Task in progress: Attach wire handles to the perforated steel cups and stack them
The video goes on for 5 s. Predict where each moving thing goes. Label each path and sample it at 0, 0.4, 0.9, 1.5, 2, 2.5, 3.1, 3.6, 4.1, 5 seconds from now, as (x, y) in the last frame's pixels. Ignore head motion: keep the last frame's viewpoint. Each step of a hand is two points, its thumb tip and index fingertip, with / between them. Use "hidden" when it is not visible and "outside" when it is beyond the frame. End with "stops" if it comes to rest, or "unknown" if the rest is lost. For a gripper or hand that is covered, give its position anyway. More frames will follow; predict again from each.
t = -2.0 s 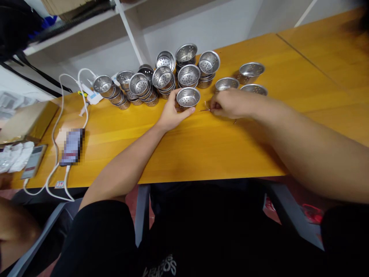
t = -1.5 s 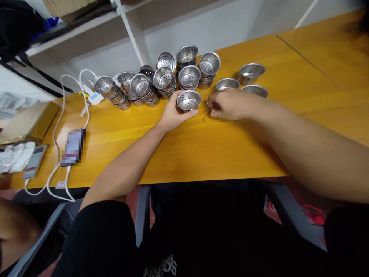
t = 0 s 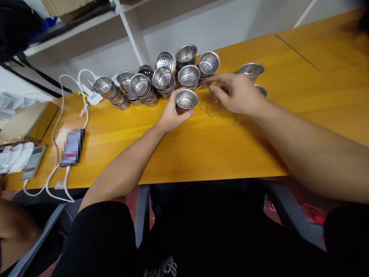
curved wire handle: (206, 85) (205, 85) (203, 88) (201, 91) (198, 95) (196, 97) (196, 97) (195, 98) (194, 103) (191, 106)
left hand: (196, 112)/(188, 89) (196, 115)/(185, 92) (197, 116)/(188, 95) (200, 115)/(189, 95) (198, 115)/(189, 93) (202, 118)/(191, 93) (202, 117)/(191, 94) (201, 115)/(190, 94) (194, 114)/(191, 99) (198, 116)/(191, 98)
right hand: (200, 87)/(201, 85) (202, 89)/(209, 91) (196, 93)/(206, 94) (194, 96)/(202, 95) (196, 100)/(199, 100) (192, 103)/(196, 101) (190, 103)/(195, 101) (188, 101)/(193, 100) (193, 111)/(197, 106) (192, 112)/(196, 107)

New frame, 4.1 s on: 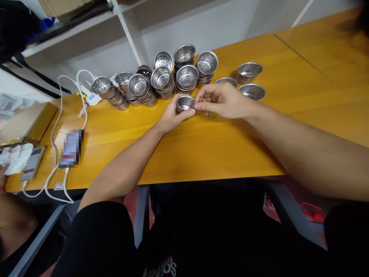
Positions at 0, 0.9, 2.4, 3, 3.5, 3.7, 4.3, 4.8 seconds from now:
perforated steel cup: (185, 104) (187, 106) (193, 37) (184, 49) stops
perforated steel cup: (227, 81) (227, 81) (227, 81) (227, 81) (227, 81) (216, 90) (186, 107) (185, 106)
left hand: (193, 114)/(189, 99) (197, 116)/(190, 98) (197, 115)/(191, 101) (198, 116)/(194, 103) (198, 115)/(193, 103) (196, 115)/(192, 103) (196, 116)/(189, 91) (194, 114)/(188, 91)
right hand: (191, 111)/(195, 106) (191, 112)/(194, 107) (199, 50)/(198, 44) (191, 62)/(190, 49) (225, 91)/(223, 87) (220, 95)/(222, 94) (202, 102)/(197, 100) (207, 107)/(199, 108)

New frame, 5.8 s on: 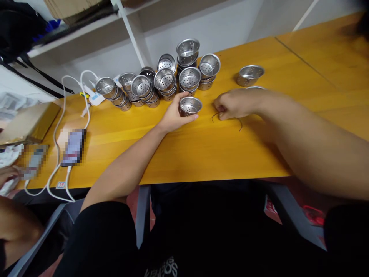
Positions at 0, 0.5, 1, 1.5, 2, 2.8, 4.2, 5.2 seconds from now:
curved wire handle: (214, 105) (215, 105) (210, 99) (209, 94) (200, 98) (196, 101) (192, 108) hidden
left hand: (196, 117)/(189, 93) (201, 121)/(192, 100) (199, 120)/(190, 98) (197, 119)/(191, 98) (198, 119)/(192, 98) (203, 120)/(194, 100) (200, 121)/(194, 100) (198, 116)/(190, 98)
right hand: (219, 117)/(221, 114) (219, 114)/(222, 111) (218, 103)/(209, 100) (206, 98)/(206, 99) (194, 98)/(190, 95) (187, 104)/(194, 102) (191, 114)/(200, 109) (196, 111)/(196, 108)

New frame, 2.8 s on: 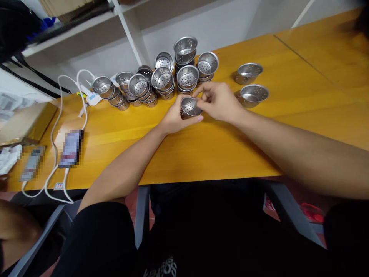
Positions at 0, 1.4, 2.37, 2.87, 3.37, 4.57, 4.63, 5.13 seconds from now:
perforated steel cup: (191, 108) (187, 108) (184, 105) (186, 105) (207, 94) stops
perforated steel cup: (253, 96) (253, 96) (253, 96) (253, 96) hidden (249, 90) (246, 83) (192, 108)
curved wire handle: (195, 100) (190, 107) hidden hidden hidden hidden hidden hidden
left hand: (201, 119)/(192, 99) (198, 120)/(192, 99) (197, 116)/(189, 97) (196, 116)/(190, 95) (195, 111)/(188, 97) (195, 114)/(190, 100) (195, 114)/(191, 100) (195, 120)/(194, 98)
right hand: (185, 103)/(193, 101) (189, 113)/(198, 108) (194, 110)/(195, 107) (193, 120)/(192, 112) (212, 101)/(212, 97) (243, 94)/(233, 90) (240, 92)/(232, 87) (192, 118)/(178, 107)

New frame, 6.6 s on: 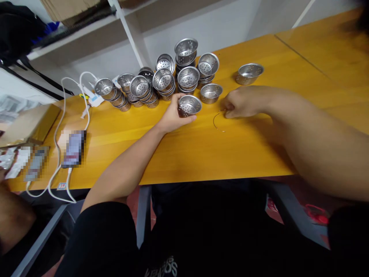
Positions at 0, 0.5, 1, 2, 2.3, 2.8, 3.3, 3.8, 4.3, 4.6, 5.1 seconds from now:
curved wire handle: (224, 112) (217, 96) (208, 94) (197, 97) (196, 97) (196, 98) (195, 100) (193, 106) (189, 107) stops
right hand: (226, 114)/(234, 113) (218, 100)/(214, 97) (202, 97)/(205, 95) (191, 102)/(197, 101) (192, 103)/(197, 101) (187, 103)/(198, 100) (186, 103)/(193, 102) (194, 114)/(198, 105) (187, 112)/(197, 106) (187, 113)/(197, 107) (193, 112)/(194, 106)

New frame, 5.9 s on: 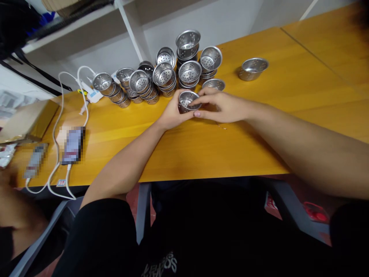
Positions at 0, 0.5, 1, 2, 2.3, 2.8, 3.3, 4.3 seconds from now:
perforated steel cup: (189, 101) (214, 72) (214, 81) stops
perforated steel cup: (253, 69) (253, 69) (253, 69) (256, 39) (257, 28) (192, 96) (192, 97) (186, 100)
curved wire handle: (219, 125) (219, 125) (219, 125) (219, 125) (219, 125) (219, 125) (206, 119) (209, 110)
right hand: (193, 116)/(187, 112) (208, 87)/(218, 80) (213, 90)/(219, 87) unknown

